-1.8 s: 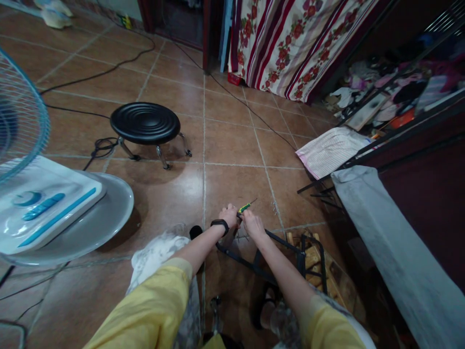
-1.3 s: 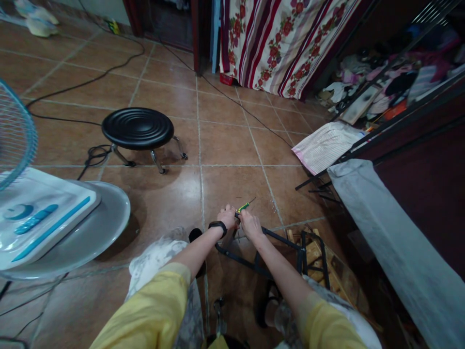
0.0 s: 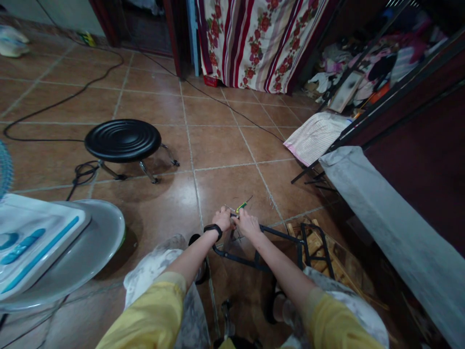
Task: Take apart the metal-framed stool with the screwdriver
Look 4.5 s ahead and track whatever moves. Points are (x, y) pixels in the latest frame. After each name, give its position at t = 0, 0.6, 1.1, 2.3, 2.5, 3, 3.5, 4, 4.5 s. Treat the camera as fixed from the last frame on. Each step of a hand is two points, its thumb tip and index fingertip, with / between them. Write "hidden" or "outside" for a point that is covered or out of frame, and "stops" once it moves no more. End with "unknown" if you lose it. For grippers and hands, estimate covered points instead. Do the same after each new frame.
black metal stool frame with brown panels: (259, 246) (259, 249) (260, 246) (260, 243) (253, 240) (252, 240) (248, 239) (249, 241) (254, 243)
left hand: (234, 230)/(231, 216) (235, 230)/(231, 217) (236, 229)/(231, 217) (250, 233)/(258, 225) (265, 245)/(266, 236) (270, 270)/(266, 260) (276, 277)/(277, 267) (294, 285)/(289, 265) (295, 283)/(303, 266)
right hand: (235, 218)/(238, 216) (227, 257)/(226, 252) (227, 258)/(225, 256) (269, 271)/(263, 267) (265, 270)/(258, 264) (282, 270)/(278, 261) unknown

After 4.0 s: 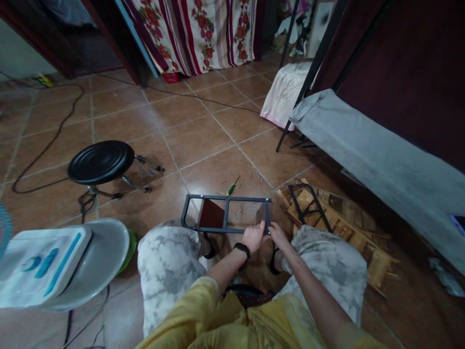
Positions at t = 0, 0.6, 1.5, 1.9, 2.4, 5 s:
left hand: (270, 238)/(266, 224) (271, 236)/(276, 220) stops
right hand: (271, 227)/(266, 224) (274, 232)/(276, 234) (275, 233)/(275, 231) (274, 233)/(275, 232) (273, 233)/(274, 232) (267, 200)/(269, 197)

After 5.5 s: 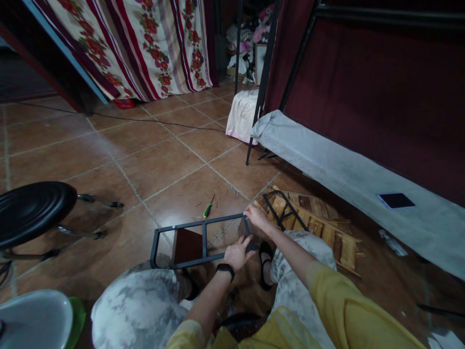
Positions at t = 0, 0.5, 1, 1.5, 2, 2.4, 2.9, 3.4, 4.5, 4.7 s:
small silver bolt: (245, 213) (243, 214) (242, 214) hidden hidden hidden hidden hidden (253, 223) (255, 241)

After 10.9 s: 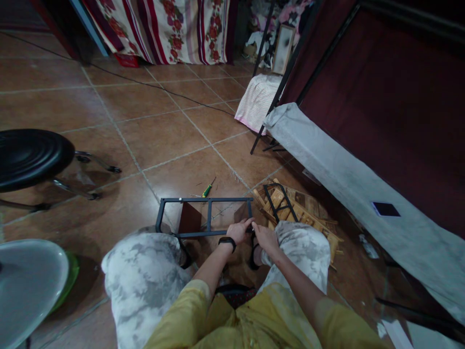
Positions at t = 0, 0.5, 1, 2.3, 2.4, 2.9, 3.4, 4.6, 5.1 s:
left hand: (250, 234)/(256, 219) (250, 234)/(256, 218) (250, 234)/(256, 219) (248, 233)/(255, 216) (249, 233)/(255, 216) (249, 233)/(256, 217) (247, 234)/(255, 216) (252, 235)/(250, 211) (251, 235)/(249, 212)

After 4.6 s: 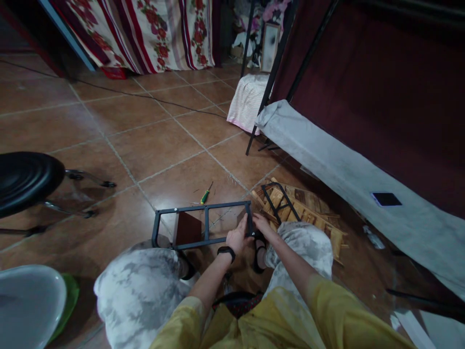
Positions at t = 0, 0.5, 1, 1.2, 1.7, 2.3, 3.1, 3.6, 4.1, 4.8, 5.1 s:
black metal stool frame with brown panels: (206, 225) (206, 224) (206, 224) (206, 224) (207, 224) (207, 224) (206, 223) (203, 227) (201, 234) (205, 224) (204, 225)
left hand: (252, 240)/(248, 215) (251, 240)/(247, 216) (251, 240)/(248, 223) (251, 239)/(248, 222) (251, 238)/(247, 217) (251, 238)/(248, 228) (251, 238)/(247, 218) (247, 243)/(243, 221) (242, 247)/(244, 229) (249, 239)/(246, 217) (249, 240)/(246, 217)

